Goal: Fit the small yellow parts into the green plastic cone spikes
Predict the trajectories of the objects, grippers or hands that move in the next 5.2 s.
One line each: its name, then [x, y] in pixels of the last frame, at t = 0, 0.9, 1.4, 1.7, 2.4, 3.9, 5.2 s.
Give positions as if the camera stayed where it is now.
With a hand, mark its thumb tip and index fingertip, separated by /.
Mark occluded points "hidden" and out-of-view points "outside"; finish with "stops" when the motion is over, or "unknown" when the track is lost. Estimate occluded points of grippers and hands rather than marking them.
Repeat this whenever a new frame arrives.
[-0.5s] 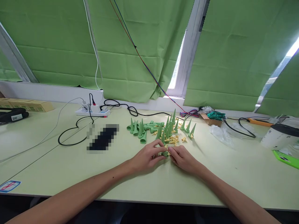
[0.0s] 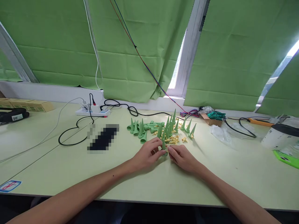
green plastic cone spike: [164, 150] [163, 154] [163, 155] [163, 155] [162, 157] [159, 155] hidden
left hand: [166, 150]/[164, 154] [165, 147]/[158, 152] [166, 147]/[159, 153] [166, 147]/[159, 153] [166, 146]/[159, 155] [163, 145]/[158, 149] [165, 157]/[159, 163]
right hand: [168, 147]/[174, 159] [167, 151]/[176, 158] [167, 152]/[176, 158] [167, 153]/[176, 159] [166, 157]/[175, 161] [169, 151]/[175, 160] [166, 145]/[169, 150]

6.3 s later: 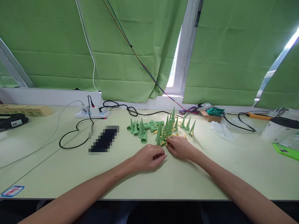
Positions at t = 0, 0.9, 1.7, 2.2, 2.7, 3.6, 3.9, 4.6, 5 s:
green plastic cone spike: hidden hidden [159, 150] [159, 149] [158, 149] [158, 143] [157, 144] [155, 141] [154, 140]
left hand: [165, 156]/[161, 162] [161, 143]/[162, 145] [160, 143]/[160, 147] [161, 142]/[160, 148] [160, 142]/[155, 132] [162, 147]/[158, 150] [163, 148]/[159, 150] [162, 142]/[159, 144] [161, 142]/[159, 142]
right hand: [169, 146]/[171, 148] [165, 147]/[167, 151] [165, 146]/[162, 145] [165, 144]/[162, 144] [166, 140]/[165, 141] [164, 143]/[164, 145] [164, 145]/[163, 147] [165, 141]/[164, 143] [166, 140]/[164, 142]

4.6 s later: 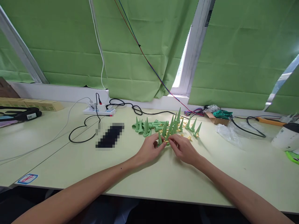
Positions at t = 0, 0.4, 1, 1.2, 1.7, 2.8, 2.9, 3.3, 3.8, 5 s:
left hand: [167, 142]/[164, 143] [167, 142]/[164, 142] [167, 142]/[163, 142] [167, 143]/[163, 142] [167, 142]/[163, 143] [168, 146]/[167, 145] [168, 146]/[167, 146] [168, 148]/[167, 148] [167, 146]/[165, 146] [167, 145]/[165, 145]
right hand: [170, 141]/[169, 143] [171, 140]/[169, 142] [171, 139]/[169, 142] [171, 140]/[169, 142] [170, 141]/[167, 143] [169, 140]/[171, 147] [169, 140]/[174, 148] [170, 140]/[176, 150] [169, 141]/[171, 147] [170, 141]/[169, 145]

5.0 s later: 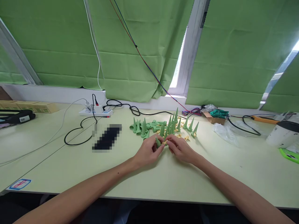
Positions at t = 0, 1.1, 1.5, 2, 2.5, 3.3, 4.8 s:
left hand: [164, 145]/[163, 145] [164, 147]/[163, 147] [164, 145]/[164, 146] [165, 146]/[165, 146] [166, 148]/[168, 148] stops
right hand: [167, 142]/[167, 146] [167, 142]/[172, 150] [167, 142]/[165, 145] [167, 142]/[170, 148] [167, 142]/[174, 150] [166, 143]/[172, 149] [167, 143]/[171, 150]

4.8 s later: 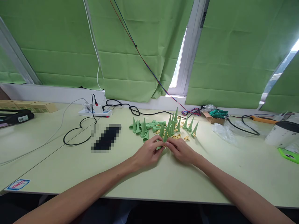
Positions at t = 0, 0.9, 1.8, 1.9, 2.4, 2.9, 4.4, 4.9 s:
right hand: [167, 143]/[171, 150] [166, 142]/[171, 150] [166, 143]/[173, 150] [166, 143]/[173, 150] [166, 144]/[167, 145] [167, 144]/[168, 146] stops

